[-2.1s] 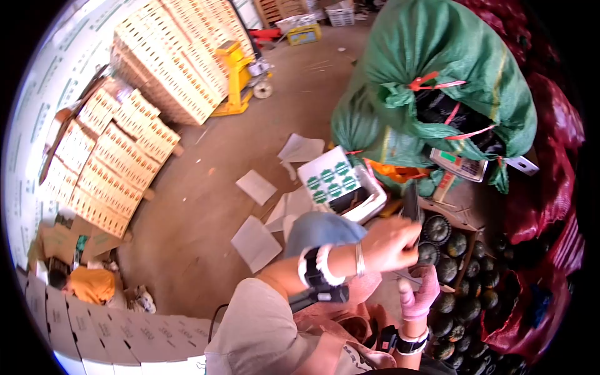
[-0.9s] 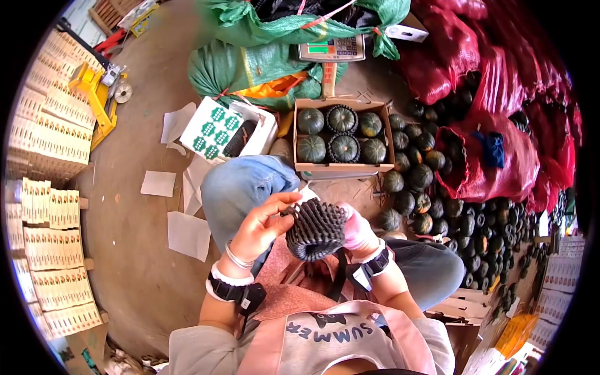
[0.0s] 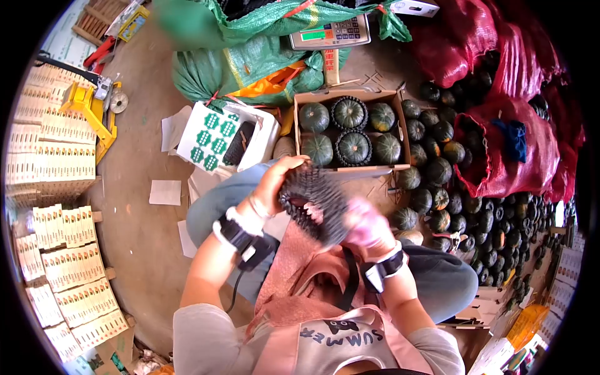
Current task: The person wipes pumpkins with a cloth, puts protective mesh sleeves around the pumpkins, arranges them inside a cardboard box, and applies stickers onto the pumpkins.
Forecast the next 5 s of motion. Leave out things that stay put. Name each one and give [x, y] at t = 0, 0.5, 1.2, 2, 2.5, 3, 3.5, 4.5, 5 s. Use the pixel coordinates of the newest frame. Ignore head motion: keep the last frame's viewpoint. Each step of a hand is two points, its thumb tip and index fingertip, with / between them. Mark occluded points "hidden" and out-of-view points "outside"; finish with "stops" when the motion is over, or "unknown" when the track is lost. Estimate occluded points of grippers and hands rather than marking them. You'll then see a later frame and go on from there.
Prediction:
dark green pumpkin: [314, 117] [294, 152] [241, 250] [266, 248] [251, 253] [269, 276] [317, 151] [310, 111] [315, 118]
black foam mesh sleeve: [315, 203] [320, 124] [249, 267] [267, 214] [253, 219] [290, 259] [326, 150] [312, 120] [301, 127]
left hand: [302, 167]/[315, 171] [318, 104]/[316, 107] [214, 264]/[211, 258] [227, 222]/[232, 219] [209, 232]/[216, 229] [262, 281]/[252, 241] [263, 199]/[262, 170] [271, 171]/[261, 162] [272, 176]/[263, 167]
right hand: [339, 212]/[327, 210] [320, 141]/[325, 120] [267, 260]/[267, 242] [298, 206]/[294, 202] [306, 244]/[305, 230] [297, 334]/[324, 229] [314, 174]/[335, 116] [301, 106]/[304, 93] [238, 7]/[243, 2]

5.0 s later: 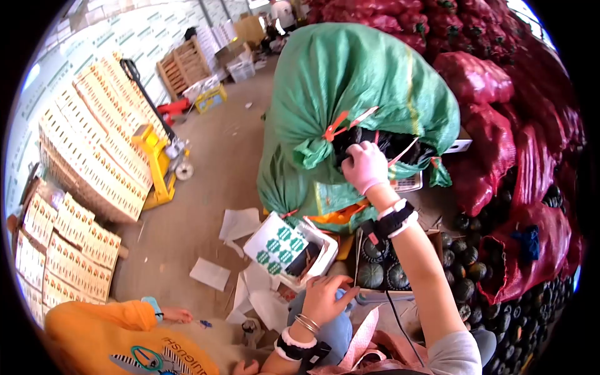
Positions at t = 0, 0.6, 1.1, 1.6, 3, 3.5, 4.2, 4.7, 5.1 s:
black foam mesh sleeve: [348, 145] [363, 286] [367, 305] [364, 322] [381, 338] [391, 364] [372, 349] [372, 282] [377, 279]
left hand: [358, 290]/[350, 283] [384, 333]/[359, 310] [362, 318]/[363, 304] [361, 354]/[345, 346] [360, 344]/[372, 330] [390, 358]/[388, 355] [357, 308]/[367, 313] [372, 264]/[370, 265] [374, 264]/[375, 264]
right hand: [349, 158]/[352, 155] [375, 299]/[385, 295] [378, 339]/[382, 326] [372, 335]/[387, 325] [398, 343]/[403, 335] [398, 360]/[403, 336] [397, 356]/[385, 354] [373, 291]/[377, 283] [379, 271]/[372, 269]

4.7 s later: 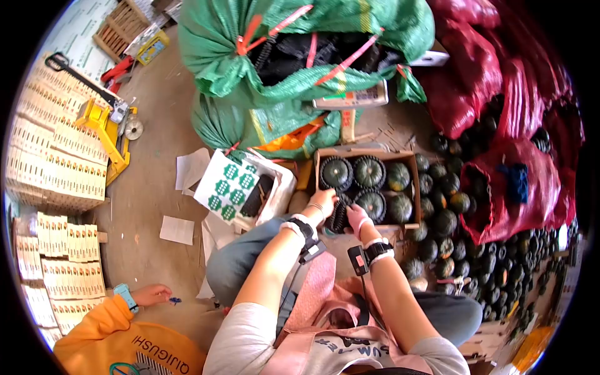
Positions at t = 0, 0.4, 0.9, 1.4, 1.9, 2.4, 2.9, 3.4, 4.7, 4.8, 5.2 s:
dark green pumpkin: [337, 210] [343, 207] [261, 300] [265, 302] [288, 302] [306, 284] [289, 298] [298, 298] [373, 211] [356, 198] [333, 208]
black foam mesh sleeve: [338, 215] [345, 210] [266, 320] [268, 310] [285, 288] [304, 258] [278, 279] [307, 313] [373, 211] [355, 198] [332, 208]
left hand: [336, 194]/[334, 195] [339, 193]/[341, 192] [241, 298]/[233, 288] [241, 286]/[237, 280] [258, 272]/[258, 270] [263, 274]/[260, 266] [273, 301]/[272, 287] [299, 307]/[297, 273] [347, 257]/[334, 234] [336, 244]/[325, 229] [323, 222]/[320, 210]
right hand: [341, 225]/[345, 215] [346, 201]/[338, 198] [297, 288]/[281, 278] [297, 296]/[292, 285] [315, 278]/[320, 274] [333, 246]/[332, 251] [342, 263]/[344, 258] [336, 288]/[323, 266] [364, 225]/[392, 187] [345, 213]/[370, 178] [334, 226]/[335, 193]

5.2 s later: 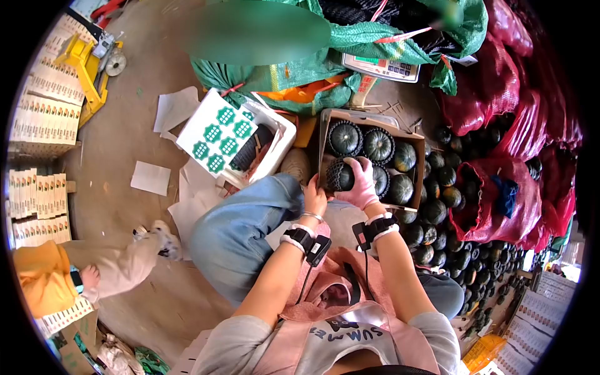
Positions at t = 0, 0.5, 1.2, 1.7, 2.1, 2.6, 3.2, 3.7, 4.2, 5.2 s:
dark green pumpkin: [404, 157] [404, 157] [404, 157] [404, 157] [404, 157] [404, 157] [404, 157] [404, 157] [398, 157] [290, 299]
black foam mesh sleeve: hidden hidden hidden [388, 234] [343, 267] [371, 274] [386, 305] [386, 290] [400, 165] [287, 327]
left hand: [320, 187]/[319, 174] [319, 189]/[319, 175] [341, 15]/outside [368, 232]/[339, 214] [357, 291]/[335, 282] [357, 284]/[369, 273] [384, 303]/[382, 302] [394, 247]/[399, 251] [408, 149]/[404, 146] [275, 325]/[269, 318]
right hand: [336, 196]/[345, 160] [328, 184]/[337, 155] [391, 251]/[398, 241] [387, 271]/[384, 255] [342, 309]/[348, 270] [383, 273]/[385, 265] [383, 304]/[390, 284] [397, 300]/[381, 293] [412, 165]/[408, 164] [313, 327]/[312, 313]

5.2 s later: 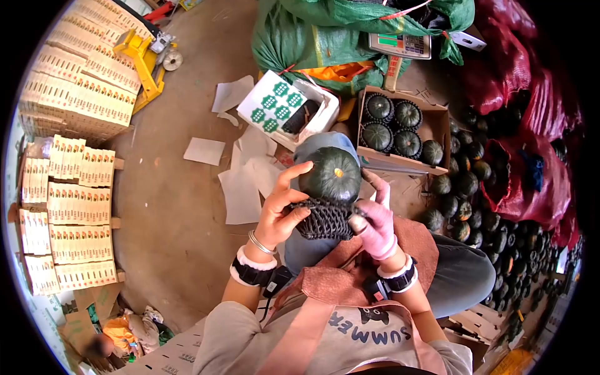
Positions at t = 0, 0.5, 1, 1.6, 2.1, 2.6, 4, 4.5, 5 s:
dark green pumpkin: [330, 176] [327, 183] [320, 187] [333, 189] [395, 171] [469, 137] [433, 125] stops
dark green pumpkin: [431, 153] [431, 153] [431, 153] [431, 153] [431, 153] [431, 153] [433, 155] [404, 136] [402, 133]
black foam mesh sleeve: [324, 219] [326, 193] [318, 163] [333, 168] [392, 153] [468, 138] [432, 130] stops
black foam mesh sleeve: hidden hidden hidden hidden hidden hidden outside outside [410, 60]
left hand: [313, 210]/[308, 205] [304, 178]/[306, 176] [289, 157]/[289, 157] [305, 194]/[313, 168] [400, 190]/[381, 139] [450, 143]/[468, 106] [356, 1]/outside outside [415, 73]/[415, 65]
right hand: [351, 220]/[349, 210] [354, 178]/[354, 168] [348, 156]/[349, 157] [332, 197]/[365, 172] [413, 170]/[417, 171] [462, 143]/[480, 126] [426, 164]/[430, 140] [395, 147]/[392, 121] [412, 94]/[410, 84]

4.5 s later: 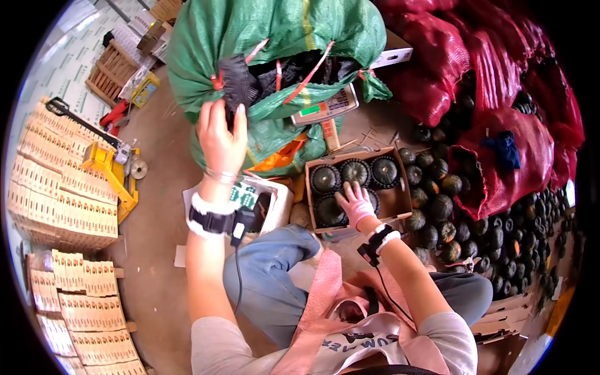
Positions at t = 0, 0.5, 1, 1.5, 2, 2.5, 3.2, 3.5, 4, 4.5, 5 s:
dark green pumpkin: [354, 202] [352, 200] [352, 200] [352, 200] [352, 200] [352, 200] [352, 200] [357, 204] [367, 206] [363, 201] [365, 199]
black foam mesh sleeve: [237, 86] [315, 155] [386, 114] hidden hidden hidden hidden hidden hidden hidden hidden
black foam mesh sleeve: hidden hidden [257, 76] [330, 255] [348, 292] [346, 307] [354, 215] [357, 203] [369, 212] [366, 206] [368, 207]
left hand: [240, 107]/[233, 99] [319, 174]/[320, 160] [258, 79]/[248, 81] [335, 281]/[321, 276] [329, 286]/[335, 282] [345, 314]/[345, 302] [339, 206]/[335, 205] [347, 196]/[342, 193] [351, 184]/[344, 185] [361, 217]/[357, 188] [362, 217]/[356, 185]
right hand: [350, 215]/[338, 193] [329, 189]/[326, 176] [371, 148]/[379, 138] [337, 272]/[347, 261] [362, 300]/[353, 291] [353, 297]/[353, 292] [369, 204]/[370, 206] [370, 191]/[370, 187] [383, 191]/[384, 192] [378, 210]/[375, 190] [380, 205]/[377, 186]

